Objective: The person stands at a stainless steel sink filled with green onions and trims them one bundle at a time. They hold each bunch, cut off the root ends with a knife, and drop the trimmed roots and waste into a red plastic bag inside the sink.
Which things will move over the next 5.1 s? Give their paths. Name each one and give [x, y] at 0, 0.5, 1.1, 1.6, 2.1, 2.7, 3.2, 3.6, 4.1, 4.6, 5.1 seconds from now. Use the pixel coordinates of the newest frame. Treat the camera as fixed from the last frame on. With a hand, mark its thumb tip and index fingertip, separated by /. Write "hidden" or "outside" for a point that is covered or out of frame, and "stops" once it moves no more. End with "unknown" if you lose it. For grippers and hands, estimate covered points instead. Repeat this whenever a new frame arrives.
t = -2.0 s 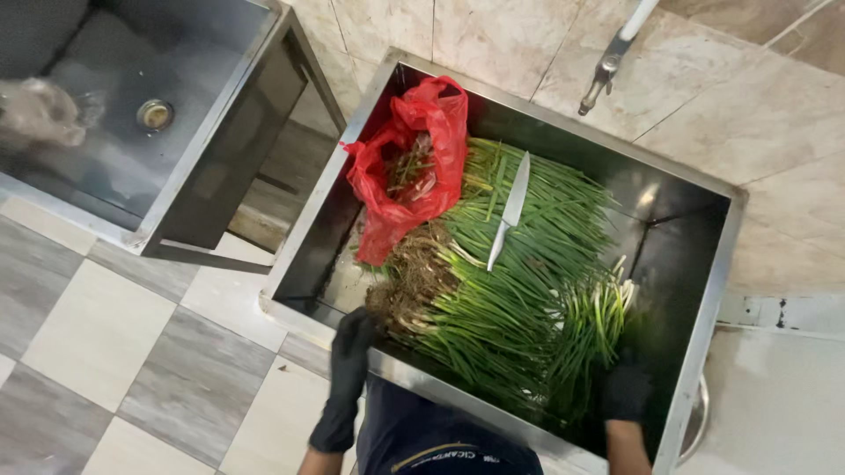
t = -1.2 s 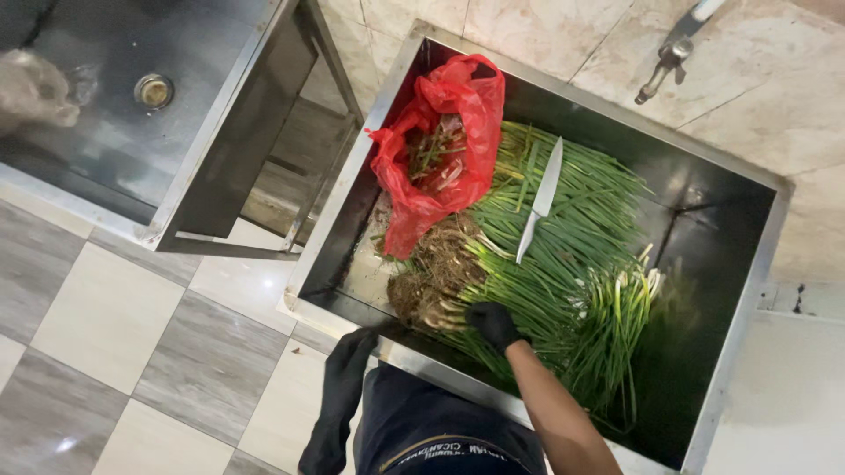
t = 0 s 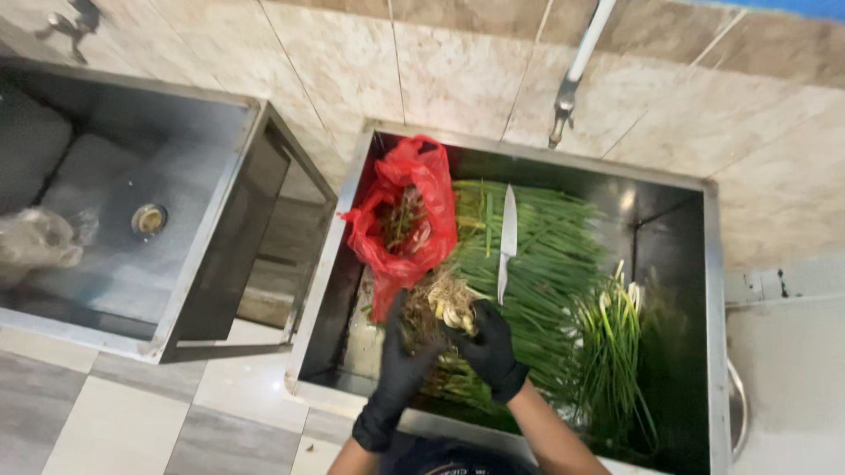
steel kitchen knife: [507, 243] [507, 243] [507, 243] [507, 243] [507, 243] [501, 242] [452, 275] [393, 250] [469, 280] [472, 285] [475, 291]
bunch of green onions: [469, 340] [448, 325] [390, 320] [464, 336] [447, 336] stops
single green onion: hidden [476, 316] [588, 322] [572, 289] [407, 268] [314, 334] [334, 297] [331, 302] [349, 286] [404, 287] [379, 286]
left hand: [443, 344]/[404, 295] [441, 292]/[432, 264] [354, 264]/[356, 247] [429, 290]/[412, 273] [417, 263]/[423, 267] [354, 297]/[337, 273] [394, 266]/[393, 254] [391, 266]/[393, 259] [372, 266]/[383, 261] [416, 282]/[417, 262] [396, 282]/[409, 275]
right hand: [449, 336]/[458, 310] [463, 316]/[472, 285] [603, 298]/[589, 293] [571, 263]/[560, 260] [531, 253]/[526, 241] [479, 260]/[501, 246] [463, 307]/[459, 312] [416, 278]/[421, 280] [475, 303]/[482, 312] [433, 282]/[434, 266] [409, 256]/[404, 266]

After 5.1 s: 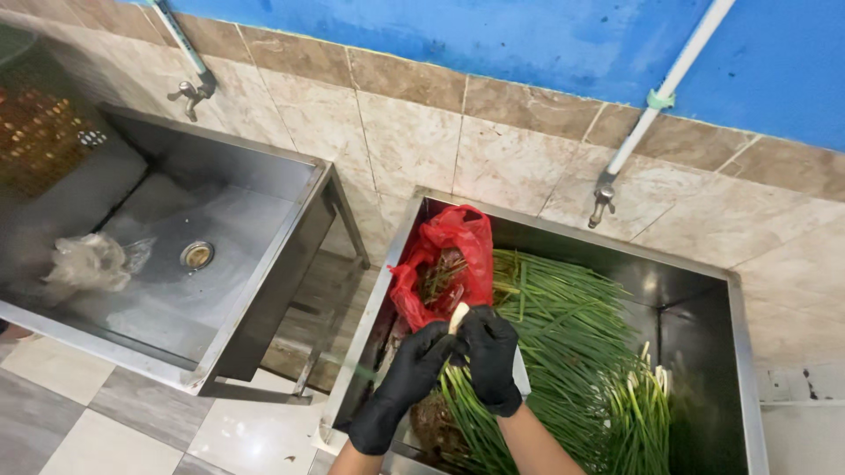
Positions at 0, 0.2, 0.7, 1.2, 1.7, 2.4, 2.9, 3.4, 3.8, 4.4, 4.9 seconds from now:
single green onion: [436, 343] [429, 331] [391, 322] [396, 305] [373, 316] [396, 295] [400, 291] [406, 296] [362, 287] [364, 266] [338, 312]
left hand: [451, 341]/[463, 336] [425, 321]/[441, 334] [392, 306]/[406, 308] [399, 298]/[410, 293] [363, 282]/[382, 288] [399, 307]/[402, 306] [403, 302]/[407, 291] [406, 304]/[415, 298] [342, 261]/[363, 260] [362, 268]/[369, 259] [331, 317]/[337, 309]
right hand: [467, 317]/[462, 327] [476, 295]/[469, 299] [421, 277]/[422, 264] [417, 270]/[413, 273] [451, 276]/[454, 275] [419, 264]/[412, 264] [446, 254]/[437, 260] [437, 261]/[428, 258] [439, 262]/[438, 260] [416, 270]/[409, 277] [537, 199]/[523, 217]

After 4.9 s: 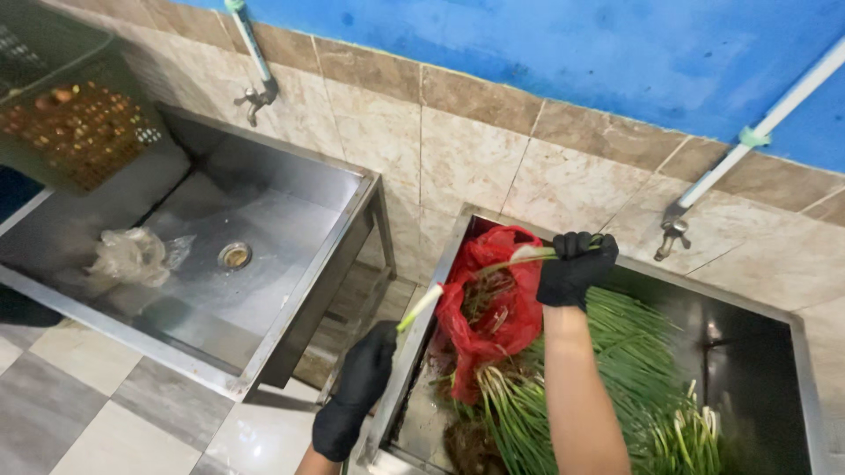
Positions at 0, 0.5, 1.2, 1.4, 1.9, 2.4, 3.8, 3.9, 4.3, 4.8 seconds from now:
steel kitchen knife: [563, 402] [563, 402] [563, 402] [563, 402] [563, 402] [563, 402] [563, 402] [563, 402] [563, 402] [541, 418]
bunch of green onions: [518, 422] [518, 422] [518, 422] [518, 422] [518, 422] [518, 422] [534, 390] [530, 390] [501, 385] [429, 403]
single green onion: [396, 330] [400, 342] [620, 345] [651, 351] [668, 373] [706, 463] hidden hidden hidden hidden
left hand: [390, 335]/[395, 327] [392, 332]/[398, 317] [613, 313]/[612, 303] [642, 310]/[638, 296] [668, 336]/[660, 321] outside/[447, 472] [558, 313]/[561, 312] [519, 273]/[534, 273] [520, 330]/[529, 320] [483, 361]/[467, 325]
right hand: [609, 230]/[593, 248] [510, 318]/[506, 313] [690, 359]/[629, 357] [705, 379]/[659, 377] [663, 417]/[659, 389] [651, 468]/[648, 457] [553, 375]/[549, 358] [556, 361]/[548, 352] [524, 351]/[508, 346] [553, 437]/[560, 438]

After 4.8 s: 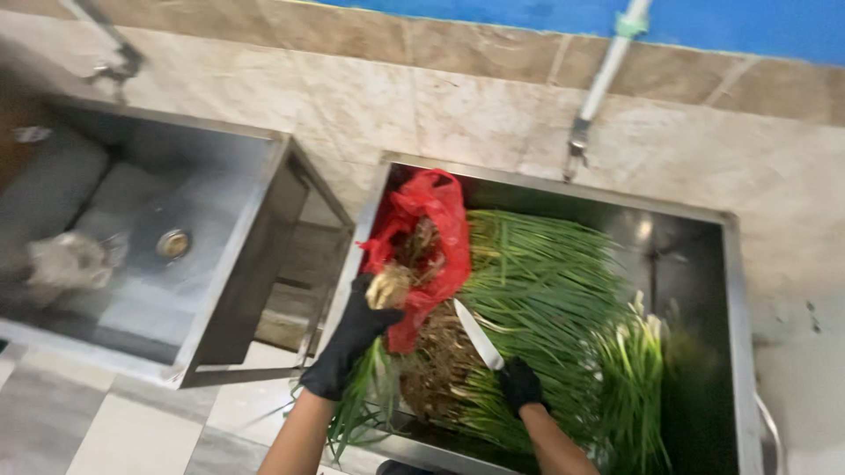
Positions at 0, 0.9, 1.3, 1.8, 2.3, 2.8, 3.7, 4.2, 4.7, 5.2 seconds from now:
steel kitchen knife: [488, 351] [400, 281] [409, 276] [405, 269] [440, 265] [407, 277] [417, 268] [466, 291] [508, 306] [513, 377]
bunch of green onions: [367, 356] [370, 333] [379, 333] [383, 327] [386, 325] [388, 330] [376, 324] [373, 324] [396, 322] [384, 337]
left hand: [401, 311]/[383, 279] [421, 292]/[410, 290] [427, 299]/[431, 290] [422, 287]/[419, 284] [421, 283]/[420, 286] [411, 290]/[414, 301] [421, 293]/[421, 281] [415, 289]/[416, 279] [412, 284]/[415, 278] [413, 294]/[410, 273]
right hand: [499, 367]/[508, 366] [425, 309]/[432, 316] [428, 300]/[436, 310] [428, 292]/[436, 303] [449, 298]/[457, 304] [434, 292]/[446, 296] [444, 292]/[454, 303] [478, 314]/[488, 324] [486, 321]/[498, 327] [411, 274]/[413, 281]

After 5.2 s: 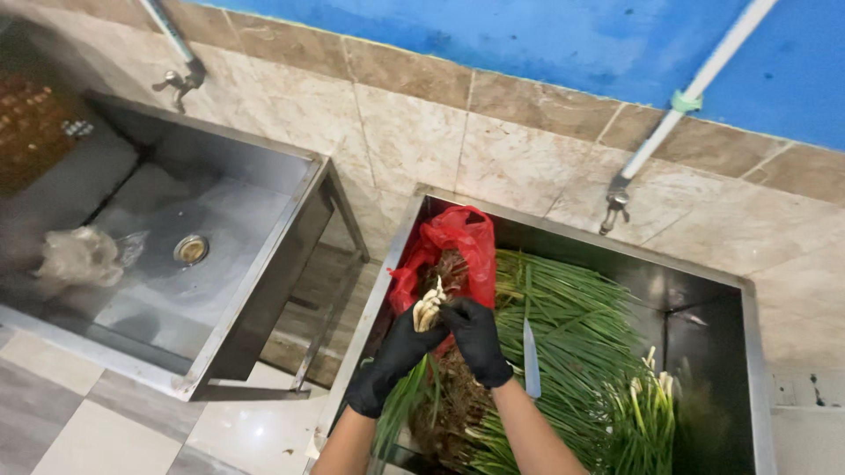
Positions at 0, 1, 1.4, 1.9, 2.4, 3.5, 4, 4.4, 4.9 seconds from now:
bunch of green onions: [412, 369] [437, 346] [473, 361] [446, 369] [339, 390] [443, 369] [331, 384] [335, 368] [409, 364]
single green onion: hidden [472, 309] [518, 320] [484, 339] [367, 369] [480, 335] [336, 337] [340, 317] [441, 316]
left hand: [442, 329]/[440, 307] [440, 294]/[451, 282] [500, 314]/[490, 299] [482, 327]/[473, 311] [353, 335]/[346, 323] [478, 324]/[471, 315] [331, 337]/[328, 323] [310, 305]/[309, 304] [404, 291]/[391, 289]
right hand: [443, 308]/[444, 315] [465, 319]/[465, 317] [514, 334]/[519, 325] [512, 315]/[507, 318] [463, 240]/[459, 231] [555, 280]/[536, 290] [512, 209]/[510, 206] [423, 300]/[411, 298] [525, 341]/[487, 361]

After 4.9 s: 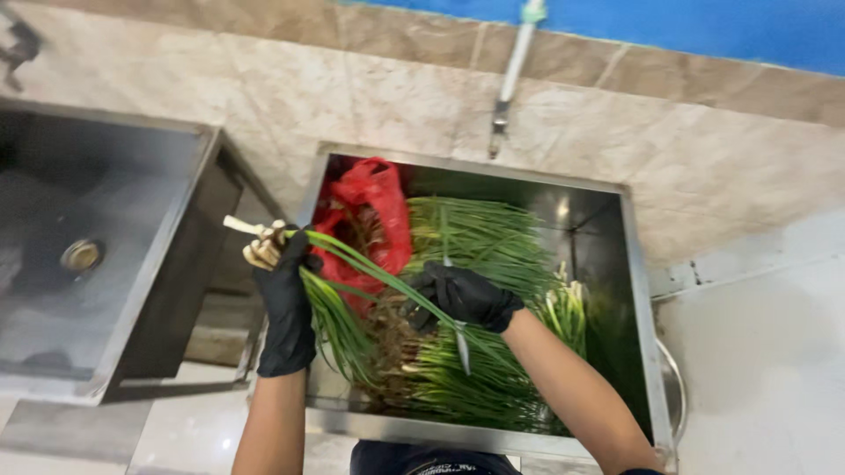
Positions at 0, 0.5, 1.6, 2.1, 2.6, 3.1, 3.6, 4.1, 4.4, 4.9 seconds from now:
bunch of green onions: [321, 303] [432, 313] [357, 309] [342, 312] [316, 336] [295, 286] [296, 296] [287, 317] [270, 342] [290, 336]
single green onion: [346, 253] [508, 262] hidden hidden hidden hidden hidden hidden hidden hidden
single green onion: hidden hidden [452, 258] [376, 276] [324, 300] [320, 250] [326, 261] [316, 280] [292, 313] [303, 310]
left hand: [302, 235]/[290, 235] [407, 237]/[407, 235] [387, 261]/[382, 256] [376, 267]/[373, 269] [306, 284]/[299, 285] [318, 238]/[309, 240] [331, 257]/[331, 253] [319, 276]/[318, 276] [296, 299]/[296, 296] [293, 293]/[289, 293]
right hand: [429, 262]/[400, 288] [541, 320]/[537, 308] [447, 220]/[441, 225] [379, 244]/[378, 241] [356, 219]/[360, 222] [334, 254]/[331, 238] [381, 172]/[368, 180] [321, 227]/[324, 228] [363, 154]/[362, 159] [370, 257]/[368, 253]

